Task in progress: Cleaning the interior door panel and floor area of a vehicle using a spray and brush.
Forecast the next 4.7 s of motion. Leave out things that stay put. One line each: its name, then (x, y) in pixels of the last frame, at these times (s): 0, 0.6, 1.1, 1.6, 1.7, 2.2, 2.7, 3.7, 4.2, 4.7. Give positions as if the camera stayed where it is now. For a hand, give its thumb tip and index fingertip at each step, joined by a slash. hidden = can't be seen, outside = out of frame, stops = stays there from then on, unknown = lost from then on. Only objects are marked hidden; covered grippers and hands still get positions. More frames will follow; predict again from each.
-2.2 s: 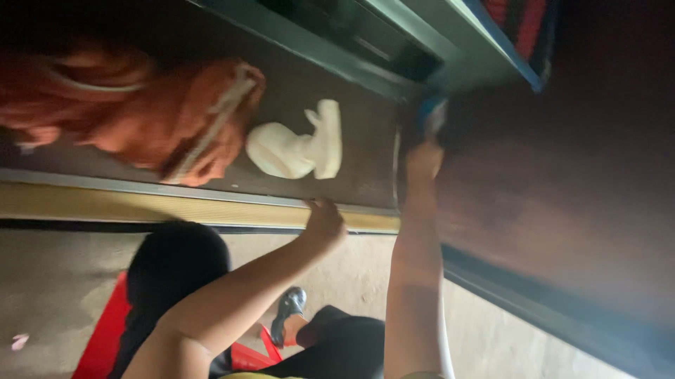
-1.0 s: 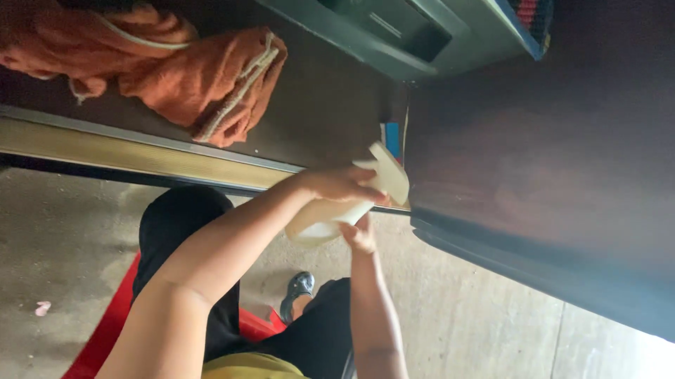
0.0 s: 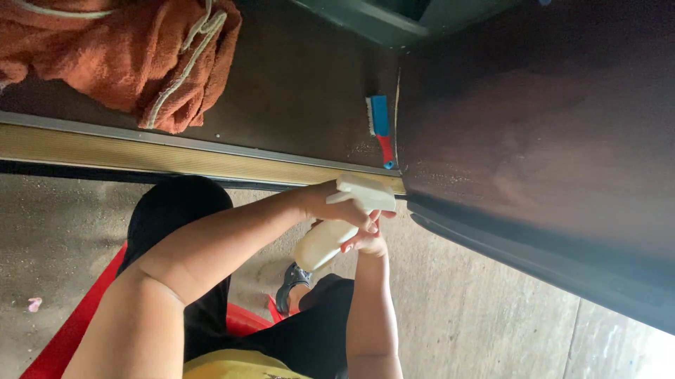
white spray bottle: (335, 224) (356, 200) (369, 189) (367, 196) (372, 189) (375, 190) (366, 194) (374, 177) (370, 181) (369, 184)
left hand: (366, 230)/(384, 220) (389, 195)/(383, 184) (386, 186)/(385, 176) (390, 190)/(397, 177) (392, 184)/(391, 168) (390, 186)/(394, 173) (387, 188)/(389, 160) (385, 150)/(375, 134) stops
right hand: (372, 219)/(382, 222) (340, 208)/(359, 187) (345, 202)/(376, 180) (347, 210)/(370, 191) (351, 202)/(380, 193) (354, 206)/(385, 189) (349, 207)/(380, 189) (358, 205)/(385, 187) (354, 208)/(380, 189) (352, 210)/(376, 192)

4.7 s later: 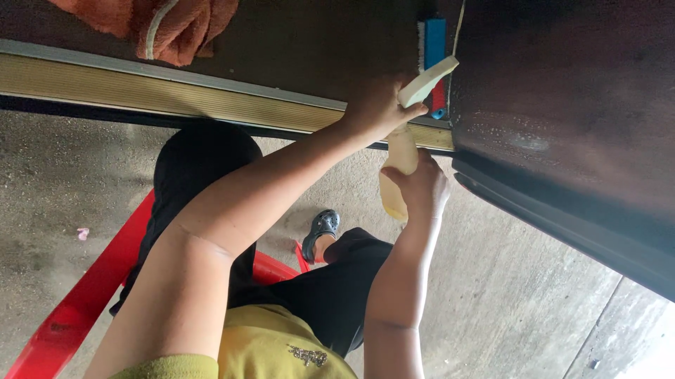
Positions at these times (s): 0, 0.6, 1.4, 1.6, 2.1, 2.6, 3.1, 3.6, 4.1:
white spray bottle: (403, 145) (403, 146) (408, 141) (415, 141) (394, 154) (387, 151) (385, 151) (378, 151) (364, 115)
left hand: (426, 110)/(420, 87) (428, 109)/(420, 83) (433, 106)/(423, 84) (443, 121)/(438, 79) (418, 146)/(425, 122) (414, 150)/(422, 118) (406, 149)/(417, 119) (399, 155)/(404, 129) (375, 67)/(382, 68)
right hand: (381, 173)/(410, 155) (381, 172)/(411, 154) (385, 170)/(414, 155) (387, 162)/(420, 146) (373, 166)/(408, 146) (361, 166)/(394, 146) (361, 163)/(392, 146) (353, 169)/(387, 146) (339, 184)/(413, 144)

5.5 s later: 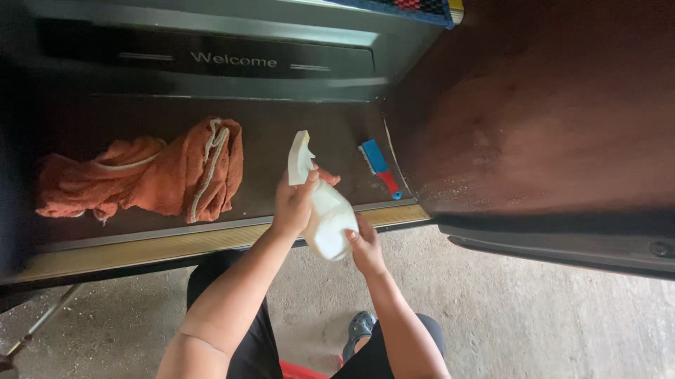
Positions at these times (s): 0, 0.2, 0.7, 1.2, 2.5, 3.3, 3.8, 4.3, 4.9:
white spray bottle: (323, 205) (319, 198) (326, 214) (326, 210) (324, 208) (257, 145) (276, 152) stops
blue and red scrub brush: (378, 166) (378, 166) (378, 166) (378, 166) (378, 166) (377, 167) (379, 168) (330, 219) (371, 188)
left hand: (314, 172)/(317, 168) (310, 171)/(311, 165) (329, 192)/(330, 189) (335, 195)/(331, 192) (331, 184)/(322, 177) (278, 160)/(243, 127) (318, 213)/(321, 189) (319, 231)/(313, 222) (324, 228)/(322, 222)
right hand: (351, 232)/(347, 214) (331, 233)/(356, 203) (328, 266)/(341, 214) (328, 246)/(343, 214) (328, 253)/(333, 213) (380, 190)/(403, 172) (388, 192)/(394, 175) (350, 238)/(352, 221) (379, 206)/(385, 203)

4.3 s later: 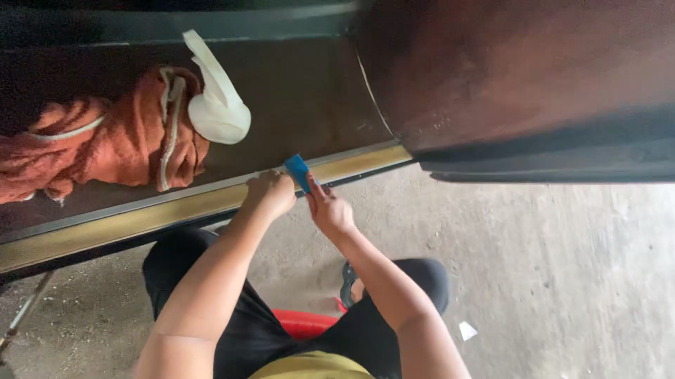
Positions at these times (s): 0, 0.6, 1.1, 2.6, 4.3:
blue and red scrub brush: (302, 177) (339, 137) (293, 149) (357, 113) (448, 263)
left hand: (291, 191)/(284, 183) (296, 187)/(293, 182) (298, 181)/(298, 179) (298, 166)/(298, 168) unknown
right hand: (327, 193)/(326, 175) (351, 155)/(358, 151) (321, 158)/(318, 141) (359, 138)/(369, 123) (429, 267)/(438, 275)

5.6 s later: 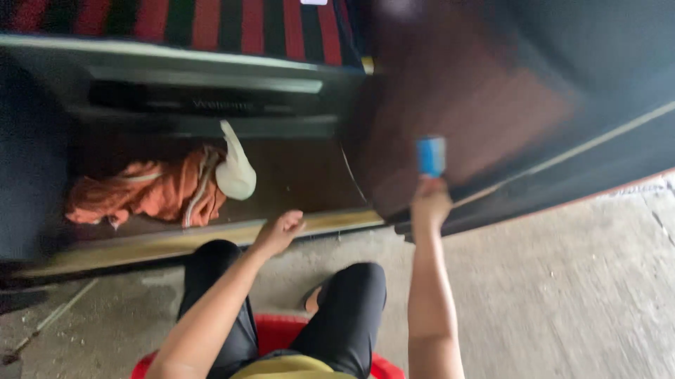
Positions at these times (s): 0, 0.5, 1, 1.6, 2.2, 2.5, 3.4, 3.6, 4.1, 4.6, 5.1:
blue and red scrub brush: (430, 164) (381, 193) (383, 204) (382, 173) (418, 125) (375, 191) (430, 194) (400, 222) (410, 184) (366, 209) (346, 185)
left hand: (303, 224)/(300, 215) (299, 220)/(296, 216) (305, 226)/(299, 221) (306, 238)/(293, 221) (313, 243)/(302, 224) (313, 238)/(303, 225) (318, 237)/(311, 225) (319, 238)/(313, 227) (319, 236)/(311, 225) (335, 225)/(332, 228) (349, 200)/(349, 210)
right hand: (419, 181)/(421, 190) (385, 195)/(391, 204) (386, 206)/(394, 214) (381, 182)/(382, 194) (409, 137)/(404, 152) (378, 197)/(381, 206) (421, 203)/(420, 212) (395, 227)/(398, 232) (401, 197)/(401, 202) (356, 224)/(355, 222) (353, 229)/(356, 216)

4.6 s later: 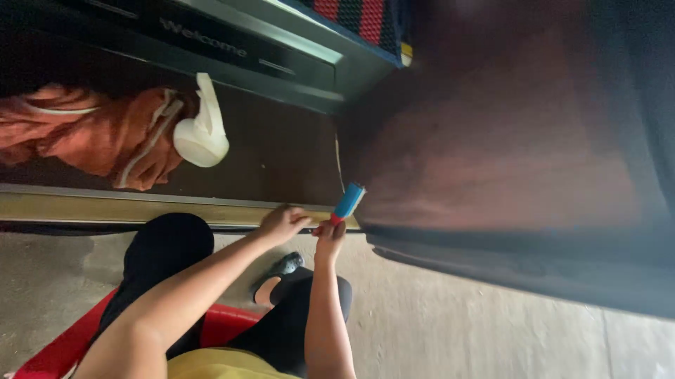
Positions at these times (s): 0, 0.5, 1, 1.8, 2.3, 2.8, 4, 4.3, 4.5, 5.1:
blue and red scrub brush: (346, 206) (333, 177) (336, 181) (330, 144) (358, 152) (357, 191) (380, 130) (383, 191) (409, 134) (421, 114)
left hand: (310, 220)/(305, 220) (332, 195)/(328, 203) (330, 199)/(329, 175) (327, 163)/(324, 165) (347, 179)/(344, 143) (346, 217)/(342, 182) (371, 168)/(364, 129) (369, 217)/(368, 173) (393, 175)/(390, 127) (408, 161)/(402, 111)
right hand: (331, 220)/(330, 217) (328, 228)/(335, 213) (328, 220)/(321, 215) (313, 223)/(312, 216) (307, 224)/(310, 213) (315, 220)/(316, 212) (325, 214)/(319, 209) (346, 210)/(339, 200) (330, 206)/(325, 201) (329, 206)/(326, 199)

